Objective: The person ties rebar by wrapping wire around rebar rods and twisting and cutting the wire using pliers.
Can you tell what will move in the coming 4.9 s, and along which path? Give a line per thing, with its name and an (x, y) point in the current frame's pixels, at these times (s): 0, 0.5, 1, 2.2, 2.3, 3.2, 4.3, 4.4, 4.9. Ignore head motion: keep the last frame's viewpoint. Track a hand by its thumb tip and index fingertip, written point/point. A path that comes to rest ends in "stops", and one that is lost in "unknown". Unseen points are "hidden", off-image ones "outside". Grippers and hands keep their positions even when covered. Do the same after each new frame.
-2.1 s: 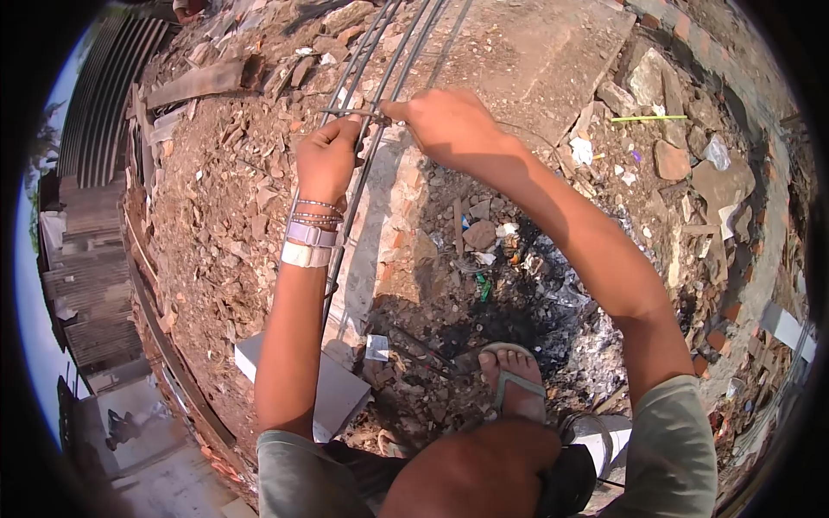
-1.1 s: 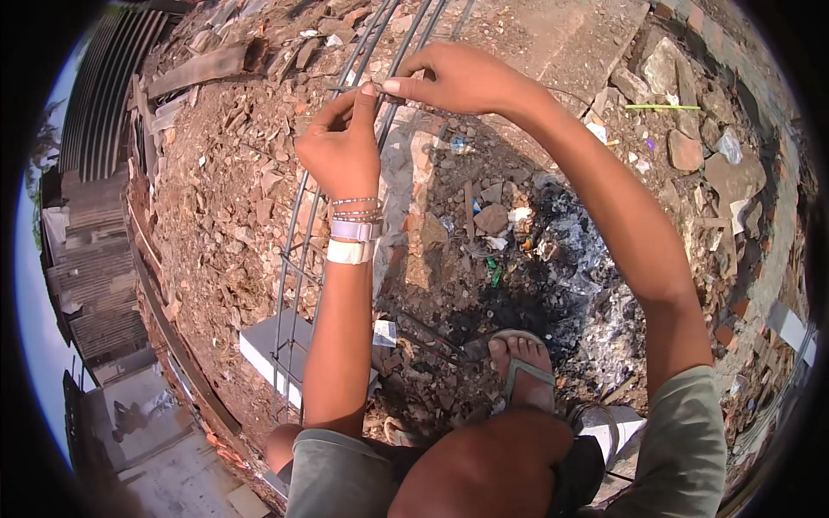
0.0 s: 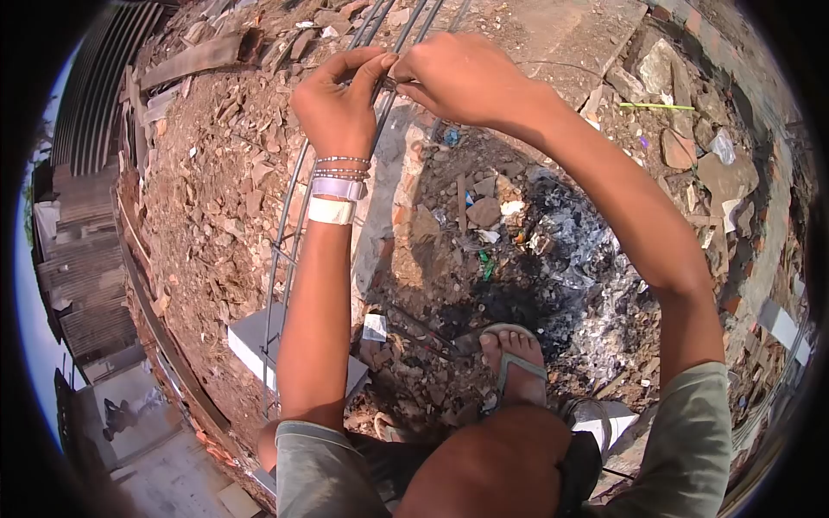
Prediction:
thin tie wire: (541, 62) (411, 66) (380, 54) (389, 81) (374, 85) (456, 83) (492, 92) (564, 72) hidden
long steel rebar cage: (308, 175) (317, 189) (328, 196) (340, 218) (339, 215) (300, 286) stops
left hand: (383, 59)/(378, 54) (412, 107)/(402, 81) (438, 123)/(404, 84) (357, 66)/(350, 60) (355, 74)/(351, 60) (460, 411)/(285, 256) (495, 335)/(501, 327) (476, 339)/(483, 329) (442, 435)/(463, 426)
right hand: (406, 88)/(420, 78) (447, 53)/(455, 57) (389, 38)/(386, 30) (393, 74)/(416, 95) (387, 61)/(402, 80) (366, 99)/(400, 88) (390, 48)/(424, 60) (540, 61)/(540, 86) (433, 373)/(422, 358)

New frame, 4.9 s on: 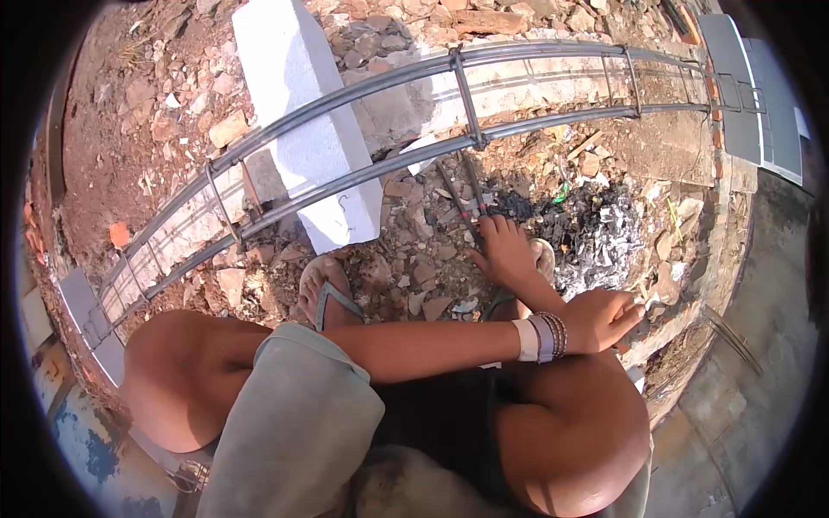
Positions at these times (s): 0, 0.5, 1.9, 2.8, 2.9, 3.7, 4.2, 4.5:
long-handled pliers: (468, 198) (459, 182) (629, 252) (705, 168) (705, 169) (743, 150) (741, 135) (737, 139)
long steel rebar cage: (408, 117) (408, 117) (408, 117) (551, 86) (551, 87) (568, 90) (574, 104) (576, 110)
left hand: (640, 315)/(623, 315) (520, 224)/(529, 208) (670, 118)/(676, 64) (595, 110)/(632, 50) (594, 110)/(632, 49) (598, 111)/(632, 50) (595, 111)/(626, 47) (599, 92)/(621, 48)
right hand: (480, 248)/(484, 226) (480, 249)/(482, 235) (636, 267)/(634, 251) (719, 181)/(717, 172) (718, 179)/(715, 171) (749, 161)/(757, 180) (754, 143)/(760, 143) (757, 147)/(763, 149)

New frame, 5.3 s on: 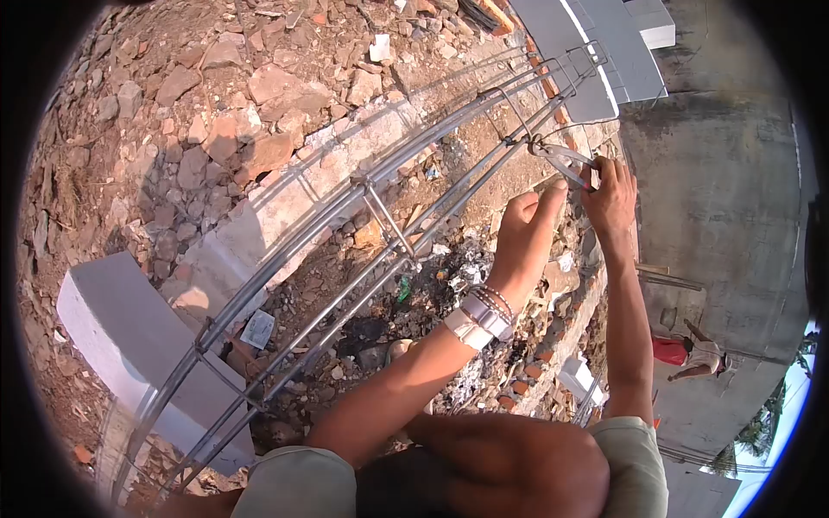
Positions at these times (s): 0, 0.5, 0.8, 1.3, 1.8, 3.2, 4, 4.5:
long-handled pliers: (570, 164) (563, 174) (571, 187) (584, 163) (580, 123) (598, 180) (596, 186) (586, 165)
thin tie wire: (583, 124) (599, 218) (619, 222) (657, 231) hidden hidden (654, 256) hidden
long steel rebar cage: (356, 246) (361, 240) (361, 240) (371, 238) (340, 259) (344, 235) stops
left hand: (557, 183)/(543, 200) (566, 156)/(565, 164) (572, 157)/(571, 169) (580, 207)/(575, 214) (495, 303)/(498, 308) (591, 152)/(599, 168) (571, 137)/(579, 155) (593, 151)/(585, 162)
right hand: (587, 171)/(596, 162) (567, 227)/(594, 195) (597, 209)/(615, 180) (608, 204)/(624, 206) (634, 142)/(648, 130) (619, 224)/(608, 213) (633, 216)/(604, 223) (610, 187)/(612, 177)

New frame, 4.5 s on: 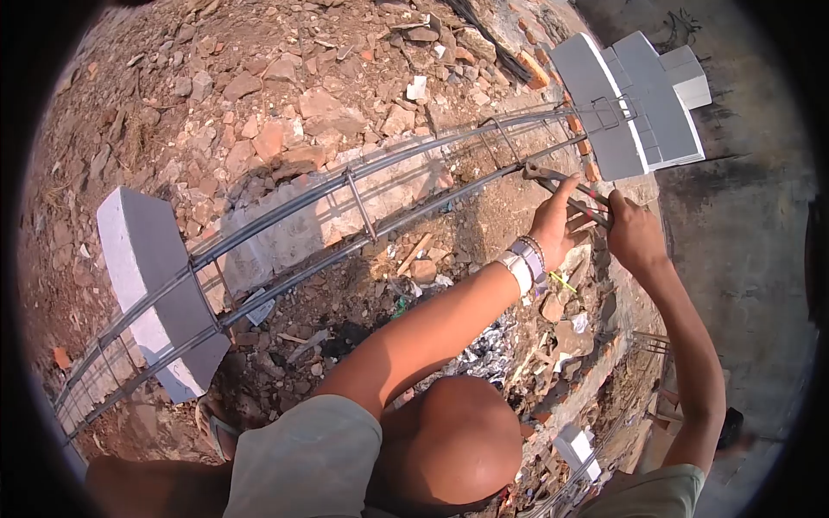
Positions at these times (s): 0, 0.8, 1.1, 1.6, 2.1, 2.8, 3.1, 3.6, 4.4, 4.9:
long-handled pliers: (578, 197) (571, 242) (579, 211) (561, 227) (580, 242) (628, 326) hidden hidden hidden hidden
left hand: (577, 176)/(577, 194) (567, 186)/(558, 203) (563, 155)/(570, 176) (558, 170)/(561, 187) (570, 182)/(568, 202) (538, 297)/(523, 297) unknown
right hand: (605, 222)/(609, 213) (570, 278)/(572, 290) (608, 243)/(618, 238) (579, 252)/(584, 251) (592, 270)/(575, 283) (605, 374)/(612, 372) unknown

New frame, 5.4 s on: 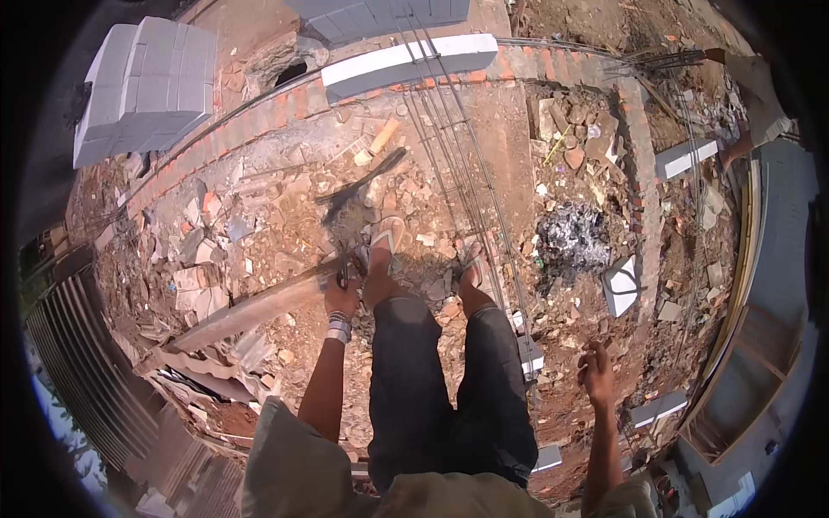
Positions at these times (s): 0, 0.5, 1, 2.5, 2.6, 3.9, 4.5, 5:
long-handled pliers: (345, 273) (403, 177) (423, 185) hidden hidden hidden hidden (411, 204)
thin tie wire: hidden hidden hidden (391, 326) (392, 323) (415, 312) (421, 309) (422, 305)
left hand: (353, 277)/(341, 276) (393, 186)/(386, 174) (400, 185)/(400, 173) (395, 315)/(399, 313) (393, 311)/(397, 310) (421, 307)/(422, 303) (429, 303)/(426, 301) (427, 300)/(427, 295)
right hand: (591, 353)/(586, 348) (543, 287)/(543, 283) (534, 313)/(536, 307) (381, 340)/(389, 336) (383, 336)/(389, 335) (412, 322)/(402, 316) (415, 319)/(418, 309) (420, 310)/(417, 303)

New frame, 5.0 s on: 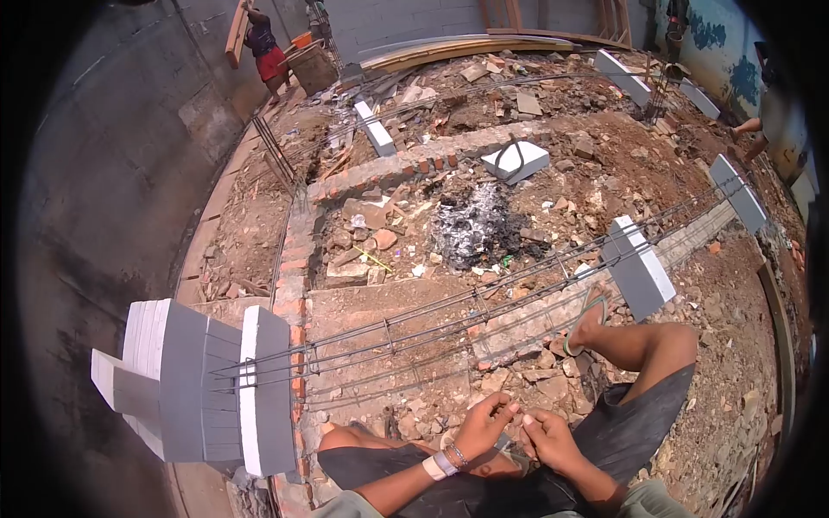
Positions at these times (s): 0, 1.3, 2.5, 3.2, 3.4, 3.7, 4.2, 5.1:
thin tie wire: (522, 414) (523, 408) (508, 411) (505, 413) (518, 435) (557, 389) (522, 378) (507, 355)
left hand: (514, 406)/(511, 406) (516, 403)/(510, 410) (509, 398)/(507, 399) (504, 385)/(508, 391) (481, 366)/(490, 370) (488, 318)/(474, 310) (490, 309)/(472, 312) (481, 304)/(469, 291)
right hand: (526, 418)/(516, 423) (531, 416)/(523, 412) (512, 414)/(501, 426) (506, 417)/(494, 427) (508, 403)/(493, 409) (519, 352)/(514, 349) (511, 343)/(506, 337) (500, 322)/(496, 315)

